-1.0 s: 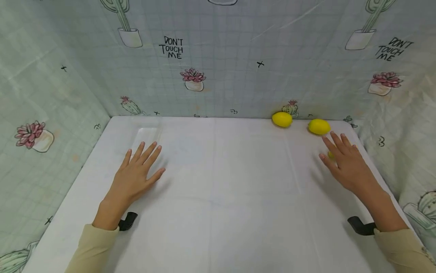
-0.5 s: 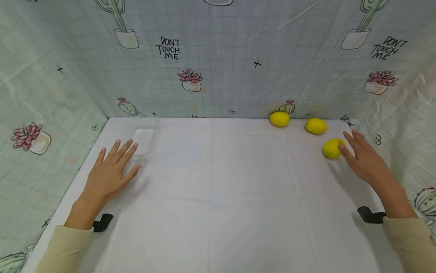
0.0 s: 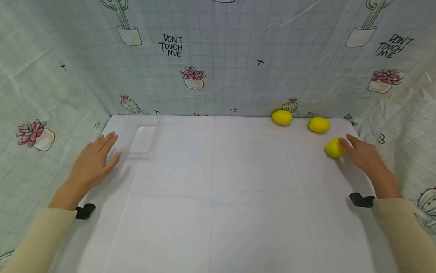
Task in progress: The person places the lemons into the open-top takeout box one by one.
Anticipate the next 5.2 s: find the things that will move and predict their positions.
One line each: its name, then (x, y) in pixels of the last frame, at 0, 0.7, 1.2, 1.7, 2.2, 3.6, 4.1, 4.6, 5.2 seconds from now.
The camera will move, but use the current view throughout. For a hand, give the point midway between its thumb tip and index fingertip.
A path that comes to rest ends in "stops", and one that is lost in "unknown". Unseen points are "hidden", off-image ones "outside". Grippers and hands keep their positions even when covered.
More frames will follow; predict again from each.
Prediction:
yellow lemon: (335, 148) (336, 148) (332, 149) (326, 145) (306, 138) (246, 136) (228, 137) (213, 134) (190, 132)
left hand: (115, 145) (112, 140) (118, 141) (121, 138) stops
right hand: (346, 137) (340, 141) (335, 145) (324, 142) (303, 136) (243, 136) (224, 135) (209, 132) (186, 131)

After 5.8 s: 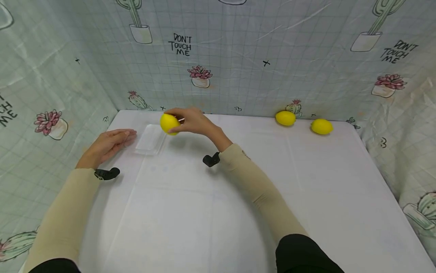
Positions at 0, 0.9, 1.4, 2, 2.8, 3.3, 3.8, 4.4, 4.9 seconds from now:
yellow lemon: (170, 123) (143, 129) (151, 139) stops
right hand: (164, 123) (136, 128) (135, 134) (180, 126) (280, 113) (285, 115) (286, 121) (285, 123) (285, 124)

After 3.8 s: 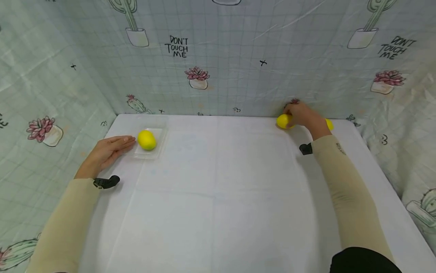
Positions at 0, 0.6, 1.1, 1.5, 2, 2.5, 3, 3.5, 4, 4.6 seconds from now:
yellow lemon: (284, 121) (284, 122) (284, 123) (275, 124) (262, 124) (253, 126) (240, 128) (226, 129) (205, 130) (186, 132)
right hand: (285, 120) (284, 123) (284, 124) (274, 125) (261, 125) (250, 127) (238, 130) (223, 130) (202, 131) (182, 135)

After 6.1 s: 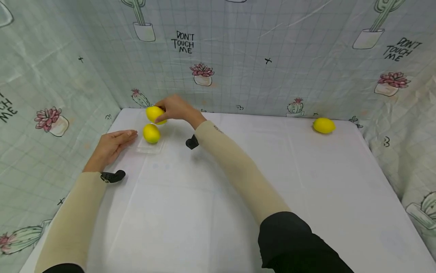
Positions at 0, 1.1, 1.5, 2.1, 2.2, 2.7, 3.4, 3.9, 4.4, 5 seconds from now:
yellow lemon: (156, 115) (149, 122) (152, 127) (155, 125) stops
right hand: (152, 116) (145, 123) (145, 118) (186, 119) (198, 119) (266, 130) (327, 129) stops

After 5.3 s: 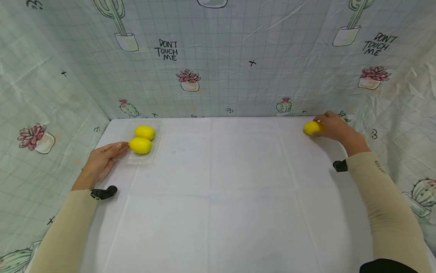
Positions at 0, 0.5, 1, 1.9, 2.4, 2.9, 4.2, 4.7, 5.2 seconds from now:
yellow lemon: (313, 128) (312, 131) (313, 132) (304, 130) (295, 131) (288, 129) (257, 125) (242, 128) (230, 131)
right hand: (314, 129) (313, 131) (310, 134) (300, 133) (292, 132) (286, 131) (252, 126) (238, 130) (226, 133)

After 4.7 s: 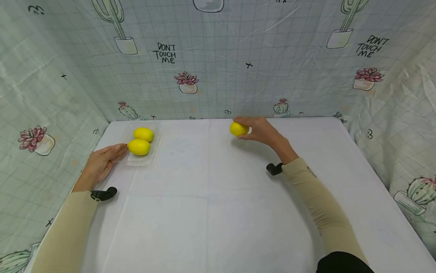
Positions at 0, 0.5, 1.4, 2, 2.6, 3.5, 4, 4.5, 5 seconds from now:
yellow lemon: (239, 128) (227, 132) (208, 136) (191, 135) (175, 137) (151, 138) (137, 141) (134, 148) (140, 154)
right hand: (236, 130) (223, 134) (204, 138) (186, 138) (170, 140) (145, 139) (130, 141) (126, 148) (132, 152)

